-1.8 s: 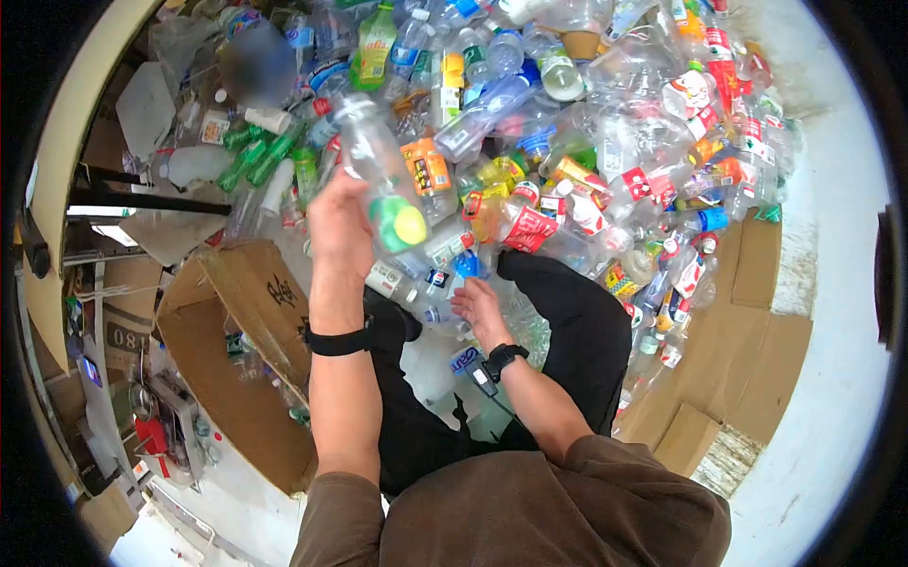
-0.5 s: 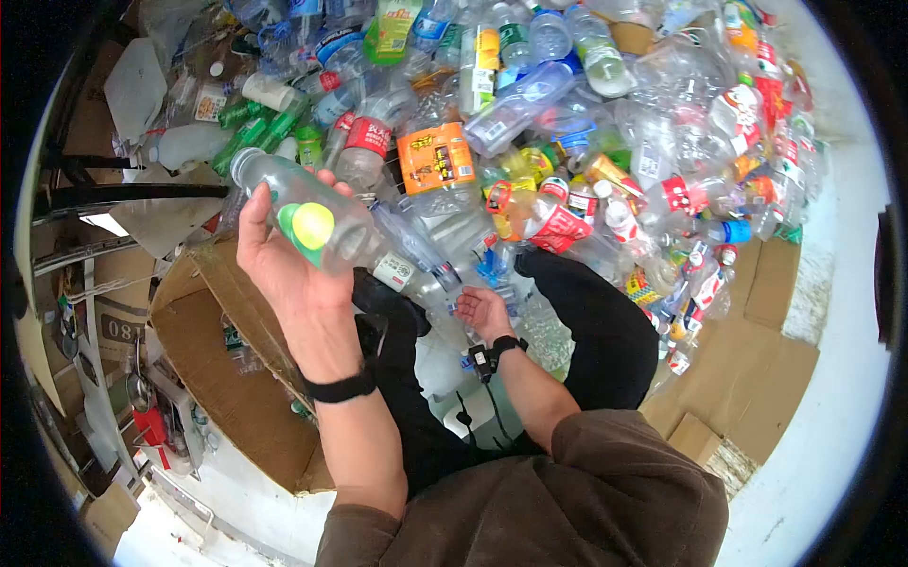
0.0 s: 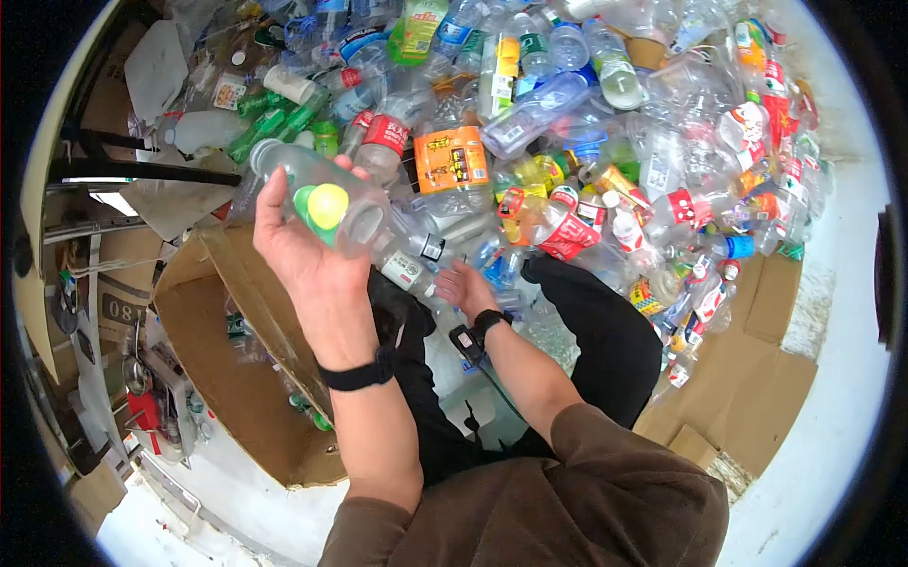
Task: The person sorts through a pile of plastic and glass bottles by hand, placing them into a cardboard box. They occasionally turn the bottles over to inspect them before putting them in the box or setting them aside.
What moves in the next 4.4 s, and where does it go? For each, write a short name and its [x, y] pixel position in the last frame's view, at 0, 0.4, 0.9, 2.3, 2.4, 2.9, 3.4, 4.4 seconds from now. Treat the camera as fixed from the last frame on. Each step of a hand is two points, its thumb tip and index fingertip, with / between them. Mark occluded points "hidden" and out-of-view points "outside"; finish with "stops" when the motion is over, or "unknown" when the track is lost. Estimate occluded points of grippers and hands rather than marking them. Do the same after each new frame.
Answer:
clear bottle with lemon-lime label: [321, 197] [286, 202] [386, 311] hidden hidden hidden hidden hidden
clear Pepsi bottle with dark label: [416, 238] [409, 234] [497, 288] [235, 285] [227, 295] hidden hidden hidden
left hand: [283, 172]/[314, 154] [244, 184]/[285, 159] [368, 344]/[417, 228] [244, 290]/[225, 284] [232, 308]/[226, 301] [244, 456]/[235, 431] [257, 341]/[254, 316] [273, 228]/[288, 208]
right hand: [458, 260]/[450, 261] [447, 232]/[444, 239] [558, 279]/[544, 207] [464, 368]/[441, 336] [467, 376]/[449, 344] [488, 378]/[475, 348] [499, 363]/[496, 346] [423, 297]/[437, 289]

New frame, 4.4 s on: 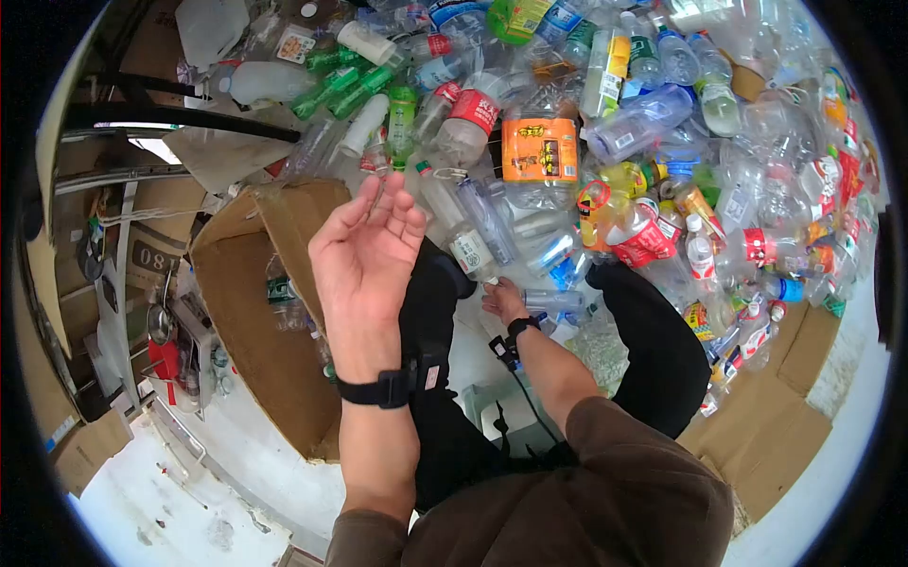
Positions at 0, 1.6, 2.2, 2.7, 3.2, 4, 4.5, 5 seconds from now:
clear bottle with white label and white cap: [471, 252] hidden [745, 189] [759, 44] hidden hidden hidden hidden
left hand: [358, 203]/[378, 181] [420, 467]/[363, 432] [460, 431]/[425, 398] [470, 429]/[436, 399] [489, 417]/[458, 385] [539, 388]/[521, 360] [544, 384]/[526, 348] [658, 475]/[692, 438]
right hand: [484, 287]/[498, 279] [731, 193]/[714, 186] [754, 224]/[741, 220] [788, 88]/[775, 89] [818, 63]/[816, 62] [858, 269]/[853, 232] [599, 450]/[599, 445] [603, 444]/[614, 438]

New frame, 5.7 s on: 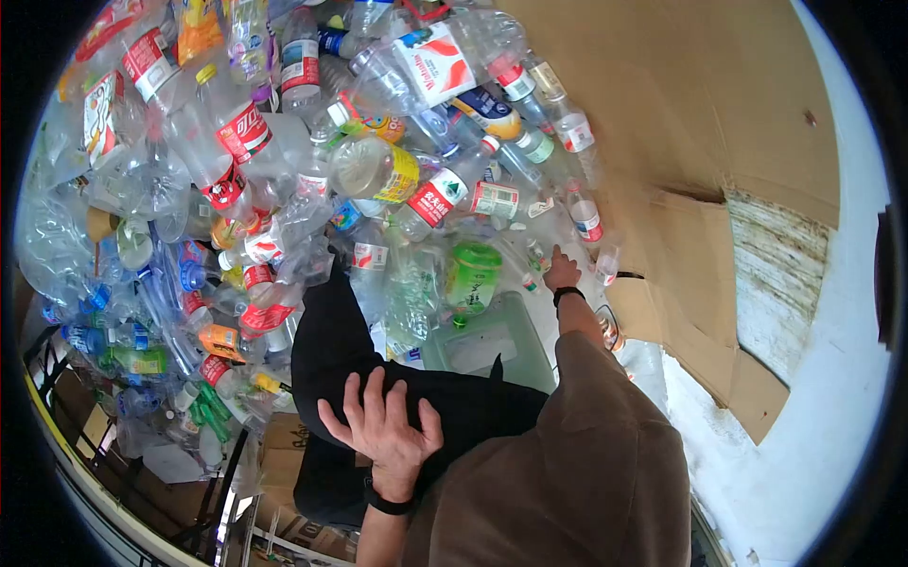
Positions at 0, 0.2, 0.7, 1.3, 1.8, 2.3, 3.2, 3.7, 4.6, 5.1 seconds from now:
clear bottle with green and orange label: [535, 252] [550, 260] [413, 409] [387, 427] [381, 426] [332, 515] [391, 527] [389, 484] [399, 475] [399, 475]
slim clear bottle with white label and green neck band: [511, 261] [511, 261] [511, 261] [511, 261] [543, 284] [396, 534] [372, 524] [367, 480] [357, 460] [352, 471]
left hand: [421, 401]/[400, 388] [420, 404]/[398, 389] [466, 459]/[398, 381] [425, 484]/[352, 401] [409, 476]/[342, 402] [363, 564]/[313, 526] [395, 541]/[383, 530] [389, 484]/[401, 487] [373, 467]/[364, 475] [362, 480]/[348, 486]
right hand: [552, 273]/[558, 250] [553, 284]/[567, 266] [450, 429]/[438, 391] [531, 263]/[524, 273] [560, 267]/[562, 273] [414, 554]/[389, 521] [380, 555]/[358, 545] [384, 535]/[368, 534] [370, 524]/[367, 525] [373, 487]/[372, 487]

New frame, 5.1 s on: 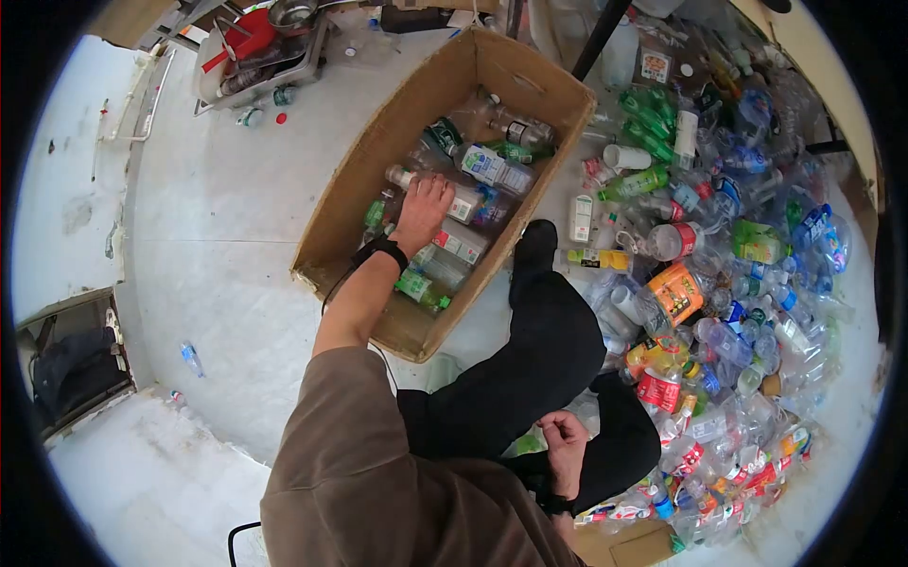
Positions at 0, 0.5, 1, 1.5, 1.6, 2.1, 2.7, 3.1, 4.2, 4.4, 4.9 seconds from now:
slim clear bottle with white label and green neck band: [451, 198] [423, 202] [423, 202] [423, 202] [423, 202] [423, 202] [423, 202] [423, 202] hidden hidden hidden
large green tea bottle with green label: [536, 462] [536, 462] [536, 462] [535, 459] [533, 456] [547, 493] [615, 538] [461, 334] [478, 125] stops
left hand: [435, 210]/[446, 183] [460, 268]/[462, 219] [578, 442]/[625, 429] [598, 436]/[643, 424] [599, 438]/[644, 427] [595, 441]/[641, 430] [536, 561]/[591, 500] [448, 386]/[447, 325] [562, 299]/[567, 253] [632, 468]/[669, 448] [617, 517]/[620, 517]
right hand: [542, 423]/[542, 421] [568, 482]/[577, 468] [549, 501]/[551, 498] [533, 465]/[531, 464] [532, 462]/[528, 461] [540, 500]/[542, 498] outside/[657, 526] [512, 434]/[569, 374] [582, 503]/[595, 491] [589, 532]/[598, 525] [528, 487]/[524, 479]

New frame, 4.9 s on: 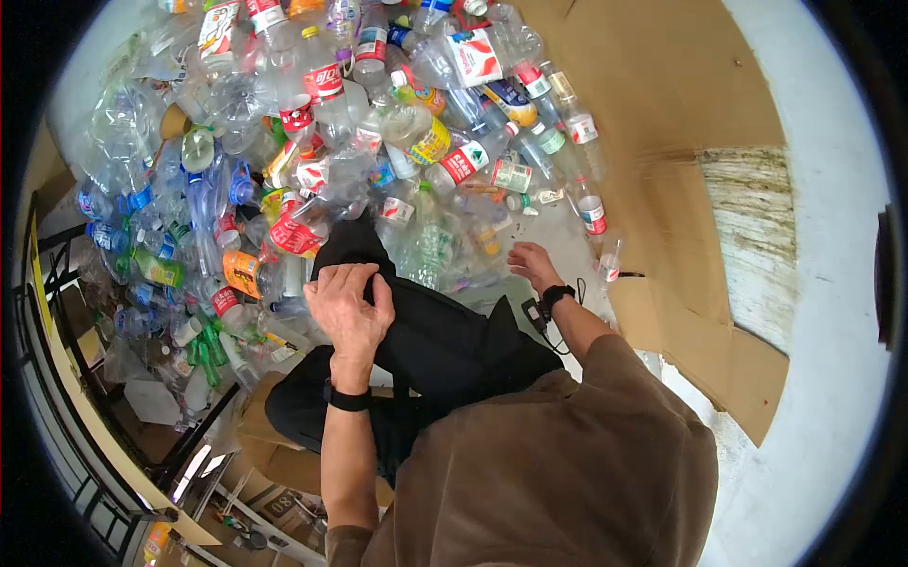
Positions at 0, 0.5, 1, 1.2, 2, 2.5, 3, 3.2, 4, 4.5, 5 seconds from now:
wide clear jug with green label and white cap: hidden hidden hidden hidden [375, 283] [324, 263] [340, 268] [344, 268] [327, 271] [321, 509] [375, 458]
tall clear bottle with pale green label: [559, 153] [559, 153] [559, 153] [559, 153] [559, 153] [559, 153] [549, 142] [552, 146] [521, 211] [314, 491] [308, 459]
left hand: [376, 279]/[374, 270] [356, 274]/[358, 269] [347, 280]/[348, 275] [342, 282]/[343, 277] [401, 313]/[374, 286] [324, 296]/[331, 287] [331, 291]/[332, 277] [330, 289]/[332, 276] [322, 299]/[332, 303] [332, 515]/[330, 505] [389, 465]/[390, 463]
right hand: [515, 245]/[513, 245] [426, 266]/[428, 268] [441, 246]/[456, 242] [444, 247]/[458, 246] [422, 326]/[406, 243] [583, 240]/[582, 237] [548, 151]/[558, 126] [548, 156]/[562, 127] [526, 187]/[508, 186] [297, 516]/[279, 476] [284, 469]/[285, 451]

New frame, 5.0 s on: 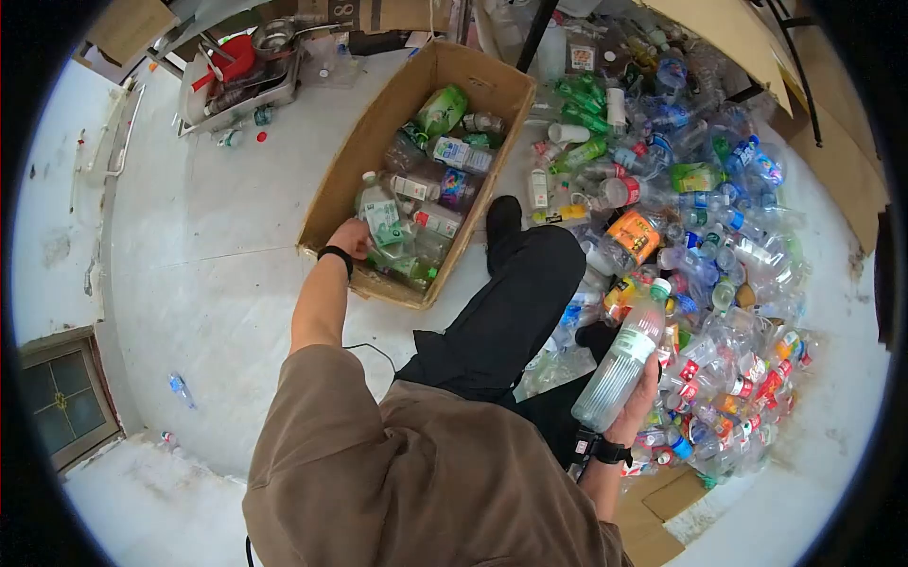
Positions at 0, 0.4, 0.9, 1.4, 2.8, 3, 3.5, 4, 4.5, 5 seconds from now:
tall clear bottle with pale green label: [623, 357] [588, 300] [423, 197] [437, 197] hidden hidden hidden hidden hidden hidden
left hand: [368, 233]/[368, 235] [433, 240]/[424, 202] [436, 219]/[419, 206] [446, 210]/[433, 190] unknown
right hand: [653, 356]/[638, 334] [615, 297]/[615, 265] [534, 306]/[546, 266] [583, 404]/[596, 380] [589, 440]/[599, 423] [596, 441]/[605, 424] [602, 451]/[612, 436] [501, 481]/[502, 478] [477, 472]/[474, 470] [482, 442]/[468, 457]

